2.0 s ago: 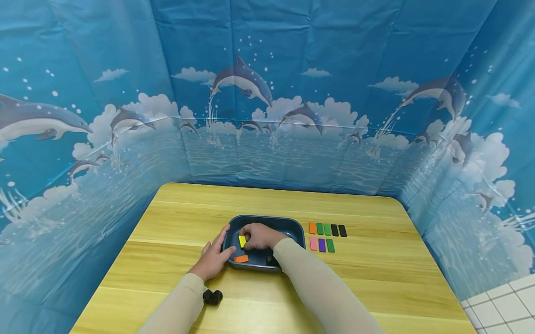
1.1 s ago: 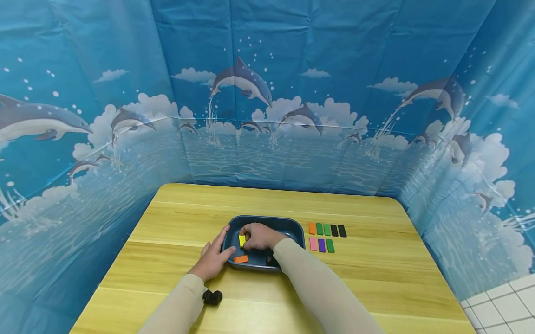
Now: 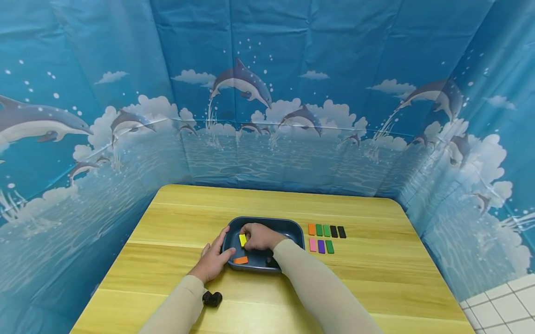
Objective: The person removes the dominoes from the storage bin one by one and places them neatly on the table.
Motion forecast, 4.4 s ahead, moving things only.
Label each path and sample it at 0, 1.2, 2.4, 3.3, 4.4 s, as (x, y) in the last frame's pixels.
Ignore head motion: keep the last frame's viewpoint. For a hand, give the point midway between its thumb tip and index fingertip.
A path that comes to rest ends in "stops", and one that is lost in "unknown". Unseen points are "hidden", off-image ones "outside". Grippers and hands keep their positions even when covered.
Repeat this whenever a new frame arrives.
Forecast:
yellow domino: (243, 239) (254, 230) (344, 244) (338, 247) hidden
right hand: (251, 241) (262, 231) (352, 246) (346, 247) (275, 231)

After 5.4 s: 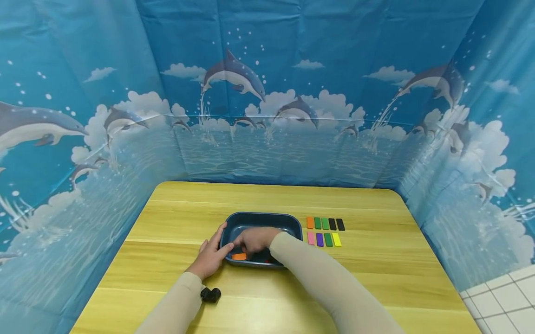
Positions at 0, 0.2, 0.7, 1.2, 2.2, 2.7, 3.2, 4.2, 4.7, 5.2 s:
orange domino: (239, 256) (239, 259) (239, 252) (244, 246) (309, 217) (342, 227) (348, 239) stops
right hand: (249, 255) (252, 258) (247, 254) (254, 248) (318, 218) (351, 227) (358, 240) (354, 242) stops

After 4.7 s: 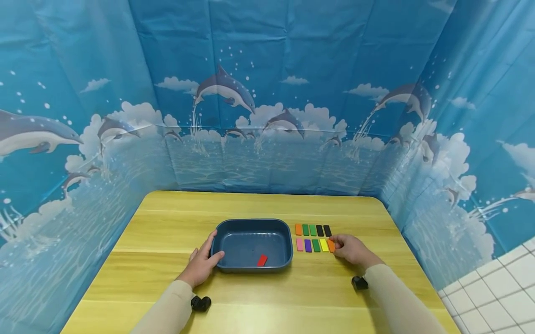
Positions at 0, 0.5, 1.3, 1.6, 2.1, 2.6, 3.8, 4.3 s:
red domino: (262, 261) (262, 261) (262, 261) (262, 261) (262, 261) (262, 261) (253, 255) (246, 248)
right hand: (340, 246) (340, 246) (341, 239) (327, 226) (269, 228) (264, 246) (263, 249) (260, 246)

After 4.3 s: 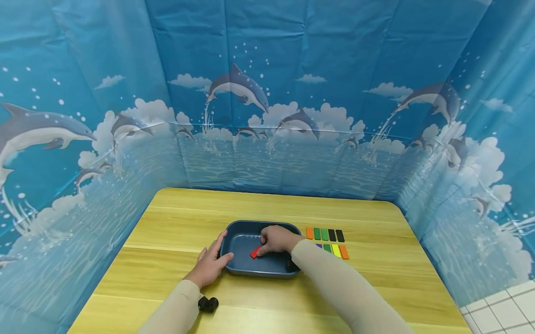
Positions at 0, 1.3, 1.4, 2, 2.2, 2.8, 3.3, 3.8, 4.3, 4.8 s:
red domino: (256, 252) (255, 247) (256, 244) (273, 227) (291, 228) (318, 251) (314, 267) stops
right hand: (269, 249) (264, 249) (265, 246) (282, 229) (299, 229) (326, 253) (323, 270) stops

